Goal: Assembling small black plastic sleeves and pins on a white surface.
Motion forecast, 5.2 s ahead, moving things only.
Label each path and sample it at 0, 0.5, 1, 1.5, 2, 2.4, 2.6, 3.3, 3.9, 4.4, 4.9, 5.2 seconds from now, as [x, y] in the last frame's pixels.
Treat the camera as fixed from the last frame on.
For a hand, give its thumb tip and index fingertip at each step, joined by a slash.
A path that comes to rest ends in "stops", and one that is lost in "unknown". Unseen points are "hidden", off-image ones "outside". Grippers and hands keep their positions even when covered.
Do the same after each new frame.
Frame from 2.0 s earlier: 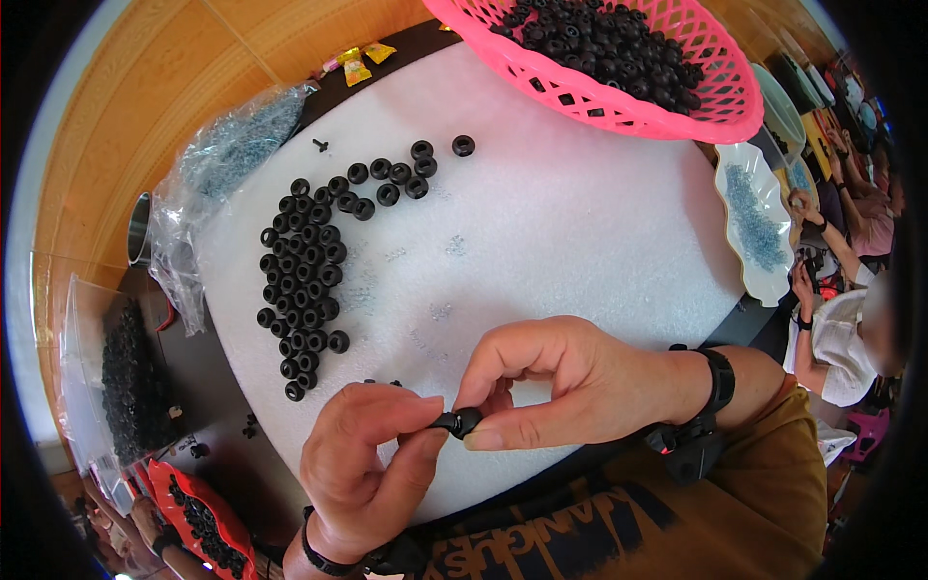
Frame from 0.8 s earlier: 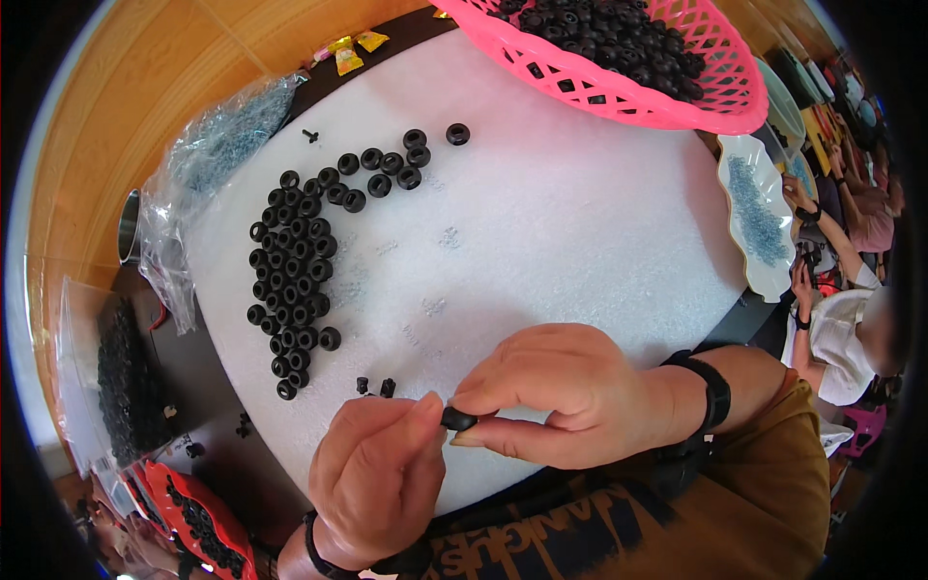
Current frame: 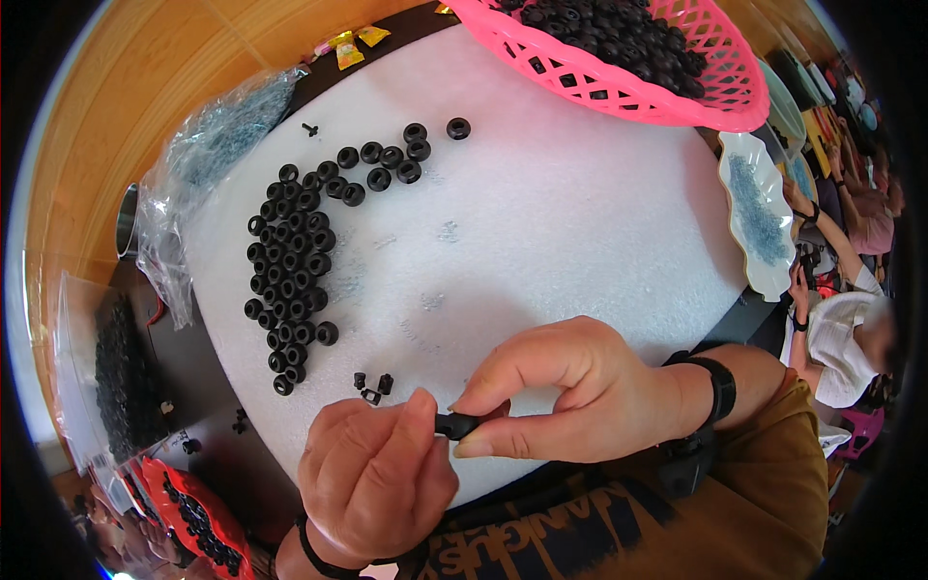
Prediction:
left hand: [436, 436]/[425, 397] [444, 428]/[427, 389] [451, 435]/[428, 397] [446, 441]/[430, 397] [431, 443]/[436, 410] [427, 427]/[442, 405] [434, 446]/[445, 410] [431, 451]/[442, 414] [436, 433]/[436, 402] [439, 423]/[439, 382] [431, 426]/[424, 380] [429, 444]/[423, 402]
right hand: [475, 445]/[471, 420] [479, 441]/[468, 421] [478, 448]/[468, 429] [483, 453]/[472, 433] [481, 449]/[481, 430] [486, 447]/[471, 421] [487, 456]/[472, 429] [480, 460]/[481, 434] [478, 447]/[465, 415] [477, 427]/[488, 409] [472, 430]/[474, 414] [485, 459]/[468, 430]

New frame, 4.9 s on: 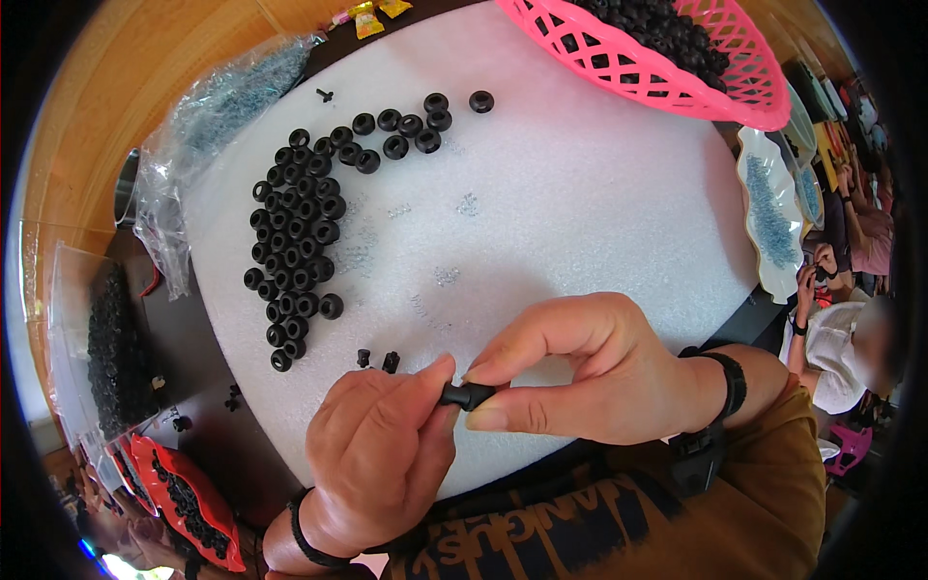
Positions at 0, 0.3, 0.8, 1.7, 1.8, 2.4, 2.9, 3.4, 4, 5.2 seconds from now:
round black plastic sleeve: [476, 396] [478, 419] [484, 460] [479, 429] [476, 429] [467, 428] [473, 431] hidden hidden [473, 444]
small black plastic pin: [452, 394] [454, 416] [460, 461] [461, 427] [461, 426] [455, 428] hidden hidden hidden hidden
left hand: [441, 410]/[438, 359] [439, 428]/[438, 382] [447, 457]/[444, 428] [457, 429]/[449, 393] [462, 429]/[449, 392] [466, 420]/[442, 392] [481, 428]/[448, 390] [482, 430]/[445, 391] [484, 414]/[452, 373] [489, 444]/[426, 439]
right hand: [489, 414]/[491, 397] [498, 446]/[485, 414] [508, 481]/[491, 453] [493, 444]/[483, 427] [493, 444]/[483, 427] [487, 432]/[473, 437] [488, 422]/[480, 450] [485, 418]/[476, 451] [485, 415]/[466, 438] [492, 460]/[469, 449]

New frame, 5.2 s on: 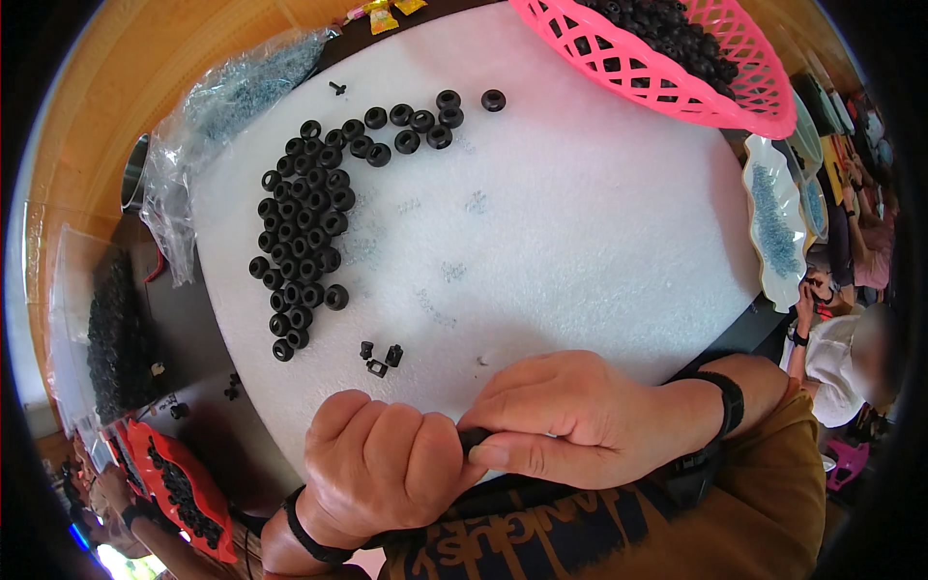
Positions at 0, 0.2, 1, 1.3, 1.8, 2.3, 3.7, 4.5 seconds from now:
round black plastic sleeve: [474, 439] [478, 439] [468, 431] [463, 435] [487, 483] [491, 507] hidden hidden
left hand: [489, 440]/[426, 433] [489, 435]/[435, 435] [483, 427]/[428, 428] [486, 436]/[425, 434] [472, 475]/[456, 476] [473, 499]/[464, 499] [315, 397]/[314, 420] [295, 349]/[286, 355]
right hand: [492, 456]/[470, 444] [496, 454]/[498, 456] [492, 435]/[481, 450] [490, 434]/[490, 458] [504, 479]/[497, 497] [514, 519]/[500, 510] [475, 291]/[440, 316] [492, 276]/[480, 278]

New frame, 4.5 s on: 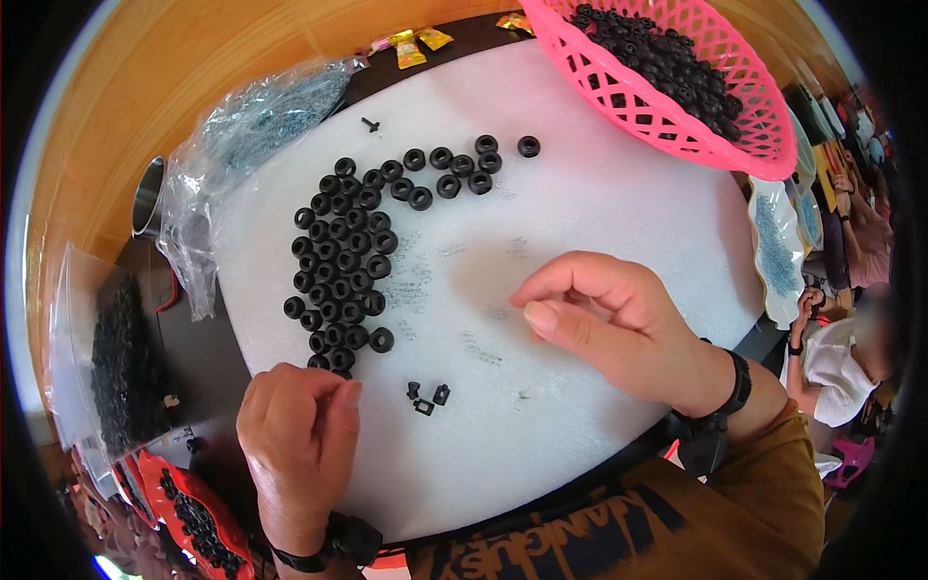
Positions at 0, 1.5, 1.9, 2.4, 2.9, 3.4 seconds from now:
round black plastic sleeve: [381, 339] [486, 420] [496, 421] [541, 287] [529, 340] [505, 400]
left hand: [335, 390]/[327, 396] [472, 442]/[467, 418] [459, 435]/[457, 418] [455, 382]/[478, 354] [469, 376]/[485, 364] [468, 435]/[463, 422]
right hand: [539, 318]/[524, 320] [510, 448]/[473, 414] [515, 441]/[474, 408] [554, 302]/[526, 277] [546, 366]/[515, 331] [519, 422]/[490, 387]

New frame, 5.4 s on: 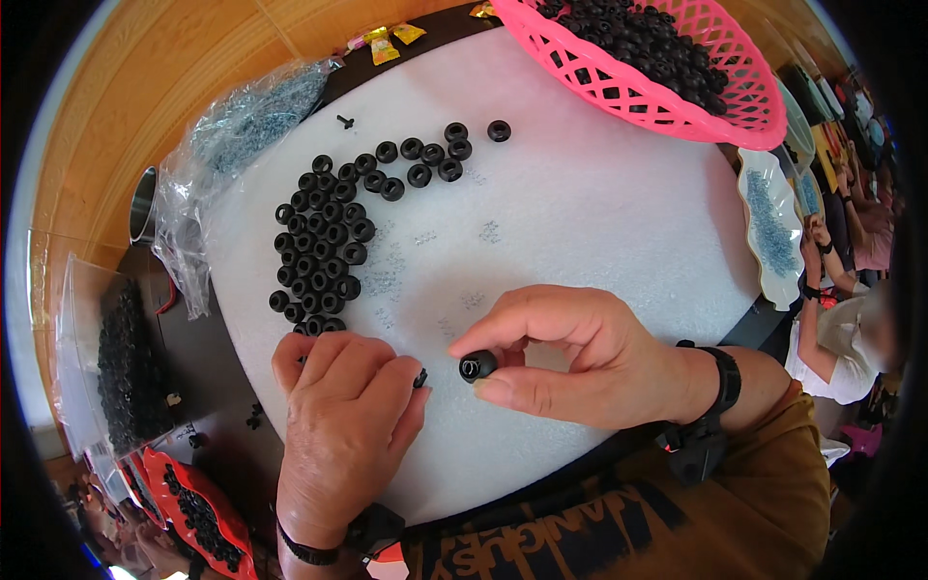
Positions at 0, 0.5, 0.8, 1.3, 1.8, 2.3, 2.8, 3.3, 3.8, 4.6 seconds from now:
round black plastic sleeve: [477, 367] [474, 392] [470, 398] [472, 393] [472, 403] [471, 405] [470, 406] [471, 408] [473, 408] [472, 399]
small black plastic pin: [420, 378] [435, 407] [450, 407] [450, 408] [450, 409] [447, 405] [431, 410] [447, 406] [451, 407] [458, 399]
tiny clear bluish plastic ring: [470, 368] [467, 395] hidden hidden hidden hidden hidden hidden hidden hidden
left hand: [412, 396]/[409, 374] [415, 415]/[428, 386] [420, 410]/[447, 384] [433, 412]/[454, 384] [438, 418]/[436, 389] [443, 417]/[437, 378] [427, 426]/[414, 385] [436, 415]/[433, 384] [434, 414]/[443, 381] [439, 407]/[446, 370]
right hand: [492, 392]/[465, 364] [493, 416]/[453, 381] [493, 422]/[450, 385] [491, 415]/[456, 389] [489, 425]/[461, 401] [489, 426]/[461, 400] [489, 428]/[460, 401] [488, 428]/[460, 402] [485, 425]/[481, 402] [488, 426]/[472, 393]

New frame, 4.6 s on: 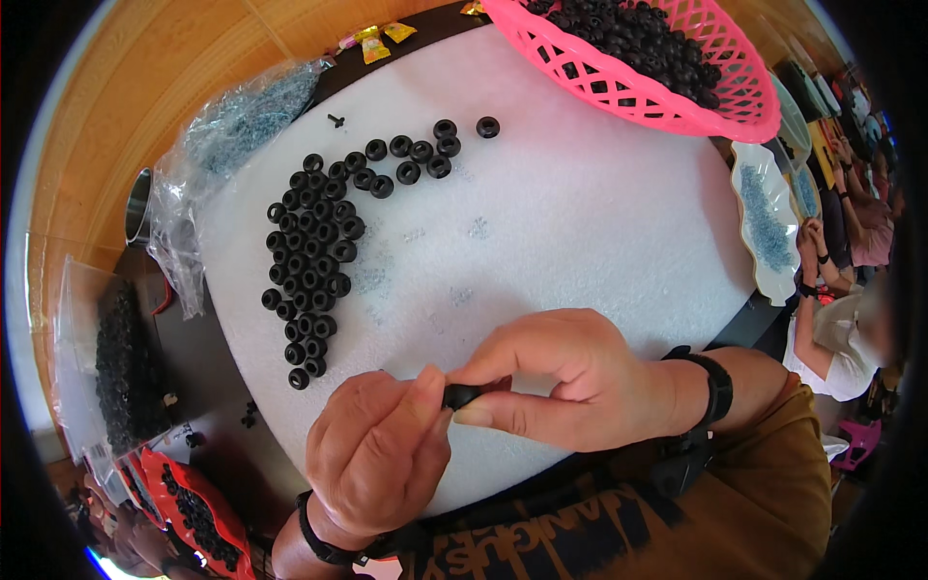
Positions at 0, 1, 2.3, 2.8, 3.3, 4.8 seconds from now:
round black plastic sleeve: [461, 396] [459, 411] [448, 425] [461, 436] [471, 439] [674, 38]
small black plastic pin: [447, 396] [446, 411] [439, 422] hidden hidden hidden
left hand: [429, 405]/[434, 367] [456, 405]/[437, 379] [482, 412]/[421, 394] [488, 432]/[421, 423] [482, 436]/[429, 439] [349, 455]/[353, 465]
right hand: [477, 423]/[460, 390] [479, 415]/[447, 402] [473, 432]/[455, 425] [481, 451]/[474, 452] [484, 448]/[479, 457] [726, 41]/[653, 90]

